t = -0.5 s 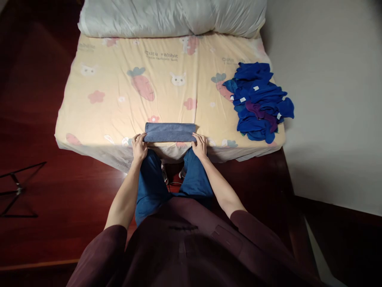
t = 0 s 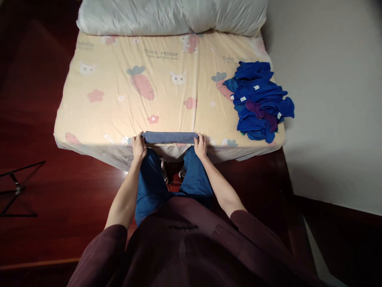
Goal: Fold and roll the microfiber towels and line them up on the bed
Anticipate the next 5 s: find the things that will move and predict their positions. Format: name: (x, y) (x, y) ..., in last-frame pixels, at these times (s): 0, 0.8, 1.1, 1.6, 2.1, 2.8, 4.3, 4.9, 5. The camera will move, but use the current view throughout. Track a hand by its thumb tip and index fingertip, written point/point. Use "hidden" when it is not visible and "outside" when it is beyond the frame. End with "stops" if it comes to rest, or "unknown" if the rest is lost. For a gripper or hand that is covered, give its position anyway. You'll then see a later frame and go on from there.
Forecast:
gray-blue towel with white lettering: (171, 138) (170, 140) (171, 137) (168, 138) (171, 138) (115, 130) (74, 109) stops
left hand: (143, 138)/(144, 132) (145, 136)/(145, 133) (159, 141)/(160, 132) (154, 144)/(147, 139) unknown
right hand: (195, 137)/(195, 133) (194, 136)/(195, 133) (187, 136)/(185, 129) (185, 139)/(184, 132) (188, 141)/(185, 134) unknown

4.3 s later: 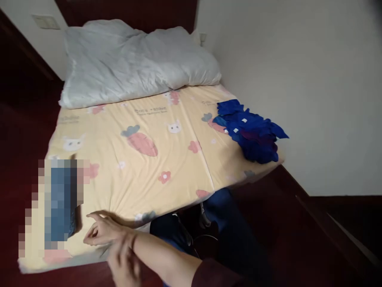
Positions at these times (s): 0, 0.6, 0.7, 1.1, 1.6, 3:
left hand: (136, 249)/(129, 234) (185, 257)/(184, 246) (185, 257)/(186, 245) (188, 260)/(188, 249) (201, 257)/(198, 246) outside
right hand: (82, 245)/(85, 217) (233, 181)/(231, 180) (252, 168)/(251, 163) (266, 138)/(269, 131) unknown

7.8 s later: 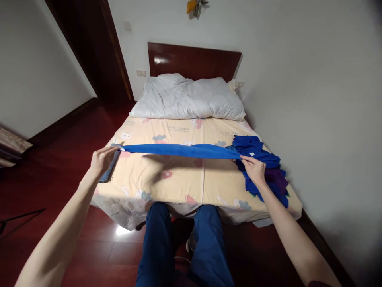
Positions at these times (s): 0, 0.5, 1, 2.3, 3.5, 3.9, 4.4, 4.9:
royal blue microfiber towel: (181, 151) (177, 172) (177, 175) (175, 174) (180, 174) (182, 174) (184, 173) (184, 176)
left hand: (116, 151)/(120, 149) (130, 188)/(136, 186) (129, 197)/(135, 190) (174, 184)/(173, 174) (166, 184)/(165, 176) (139, 182)/(135, 175) (185, 179)/(186, 171) (150, 159)/(145, 155)
right hand: (242, 160)/(240, 157) (226, 189)/(223, 188) (230, 200)/(225, 197) (208, 183)/(212, 178) (186, 186)/(187, 178) stops

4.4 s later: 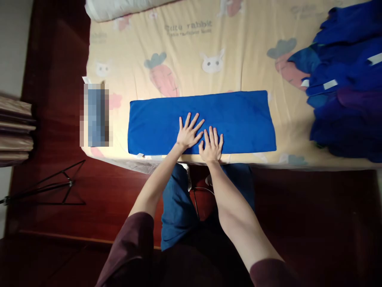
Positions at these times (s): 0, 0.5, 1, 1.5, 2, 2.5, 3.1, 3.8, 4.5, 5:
royal blue microfiber towel: (201, 123) (200, 125) (194, 123) (187, 125) (182, 124) (182, 124) (182, 124) (189, 125) stops
left hand: (203, 132)/(204, 119) (145, 107)/(137, 101) (164, 139)/(158, 128) (163, 139)/(158, 128) (164, 140)/(157, 128) (165, 140)/(159, 128) (163, 140)/(157, 128) (163, 140)/(157, 128) (172, 150)/(169, 143) (200, 156)/(200, 152)

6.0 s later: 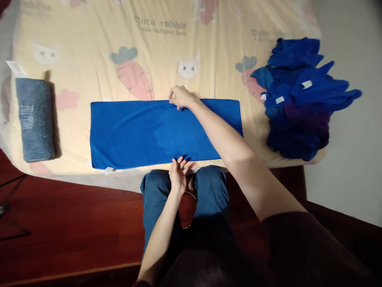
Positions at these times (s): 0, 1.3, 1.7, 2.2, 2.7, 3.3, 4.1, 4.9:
royal blue microfiber towel: (168, 133) hidden hidden hidden (229, 265) (177, 130) (178, 139) (177, 135)

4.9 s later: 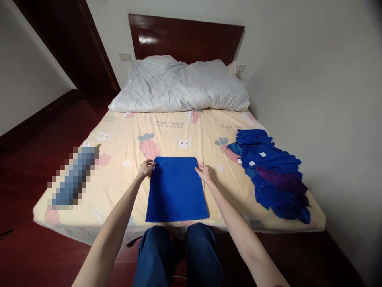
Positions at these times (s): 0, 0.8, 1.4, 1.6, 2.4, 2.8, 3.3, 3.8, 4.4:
left hand: (155, 163)/(154, 163) (159, 159)/(160, 158) (169, 164)/(167, 155) (168, 163)/(165, 154) (154, 231)/(160, 219) (148, 225)/(154, 213) (149, 216)/(158, 208) (144, 225)/(153, 215) (145, 223)/(154, 214)
right hand: (195, 168)/(197, 168) (193, 159)/(194, 159) (184, 163)/(186, 156) (189, 160)/(193, 153) (195, 226)/(192, 210) (210, 226)/(205, 211) (203, 217)/(196, 205) (207, 219)/(200, 212) (212, 223)/(201, 211)

